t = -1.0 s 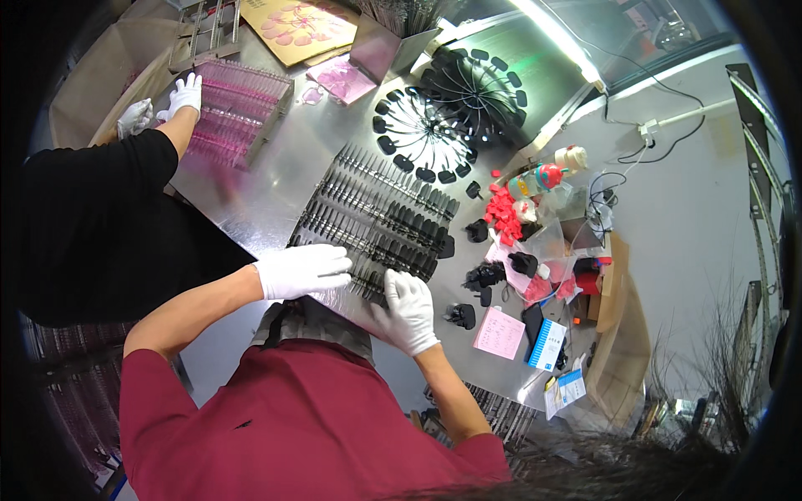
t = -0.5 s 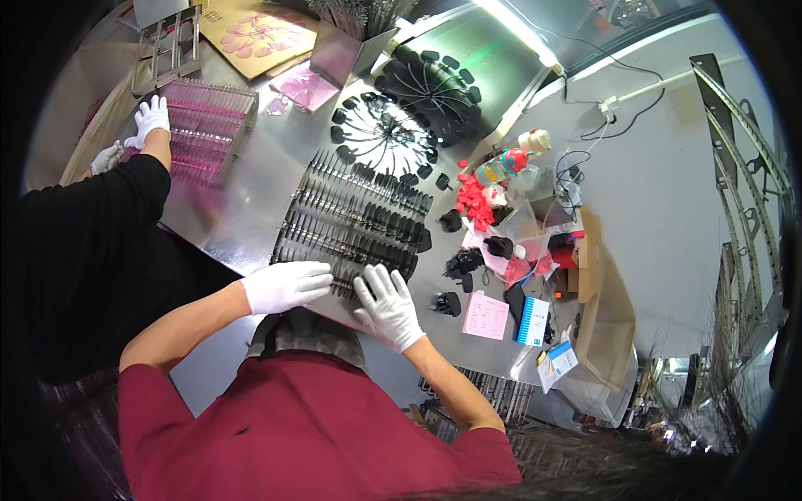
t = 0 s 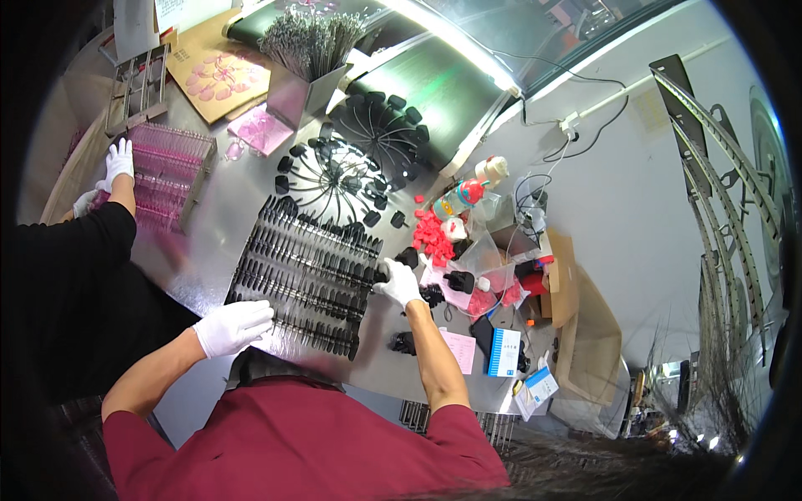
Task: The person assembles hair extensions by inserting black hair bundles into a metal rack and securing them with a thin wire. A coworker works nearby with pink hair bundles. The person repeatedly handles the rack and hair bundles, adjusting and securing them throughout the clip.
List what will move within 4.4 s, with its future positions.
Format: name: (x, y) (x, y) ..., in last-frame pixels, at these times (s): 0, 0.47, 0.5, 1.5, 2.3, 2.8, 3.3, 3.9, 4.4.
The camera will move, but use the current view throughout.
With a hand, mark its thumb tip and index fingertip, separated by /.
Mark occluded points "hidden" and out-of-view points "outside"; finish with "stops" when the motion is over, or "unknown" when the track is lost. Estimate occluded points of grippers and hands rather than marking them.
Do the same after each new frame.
metal rack of black pieces: (305, 279) (305, 279) (305, 279) (305, 279) (305, 279) (305, 279) (296, 275) (333, 295) (338, 292)
small black bundle: (381, 268) (391, 279) (398, 275) (348, 283) hidden hidden hidden hidden hidden
thin metal wire: hidden hidden hidden hidden hidden hidden outside (211, 259) (216, 276)
left hand: (261, 339)/(270, 321) (260, 337)/(274, 311) (262, 338)/(275, 310) (336, 283)/(338, 284) (304, 221)/(311, 217) (322, 39)/(316, 35) outside (198, 204)/(202, 200) (162, 188)/(168, 188)
right hand: (375, 288)/(383, 261) (390, 284)/(393, 282) (396, 276)/(399, 272) (333, 295)/(346, 251) (396, 249)/(408, 249) (397, 265)/(412, 250) (347, 337)/(362, 317) (405, 344)/(406, 340) (421, 340)/(430, 322)

